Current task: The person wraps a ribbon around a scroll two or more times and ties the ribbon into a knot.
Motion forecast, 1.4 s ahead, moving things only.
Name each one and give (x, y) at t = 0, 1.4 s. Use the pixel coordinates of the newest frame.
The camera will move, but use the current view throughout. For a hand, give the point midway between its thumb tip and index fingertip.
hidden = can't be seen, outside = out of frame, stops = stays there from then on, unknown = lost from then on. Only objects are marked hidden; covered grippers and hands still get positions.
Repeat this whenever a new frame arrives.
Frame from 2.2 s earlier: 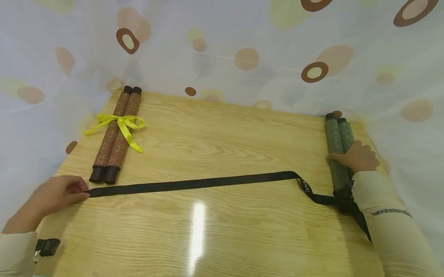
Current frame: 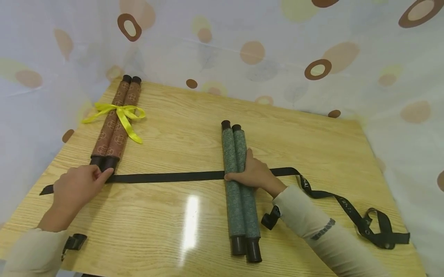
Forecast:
left hand: (116, 178) (103, 183)
right hand: (243, 159) (330, 166)

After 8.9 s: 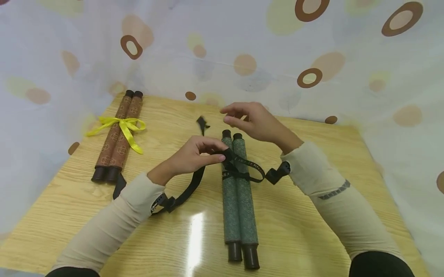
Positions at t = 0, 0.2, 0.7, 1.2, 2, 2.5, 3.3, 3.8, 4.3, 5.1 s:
black ribbon with white lettering: (232, 163) (235, 163) (232, 161) (229, 160) (236, 168) (238, 169) (236, 169) (235, 171) (235, 171) (239, 169)
left hand: (231, 153) (237, 149) (226, 148) (195, 155) (267, 212) (250, 140) (238, 151) (233, 152) (232, 153) (214, 161)

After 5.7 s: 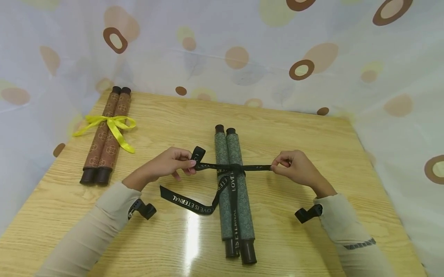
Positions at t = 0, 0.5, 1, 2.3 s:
left hand: (199, 164) (194, 168) (193, 154) unknown
right hand: (275, 167) (288, 171) (286, 173) unknown

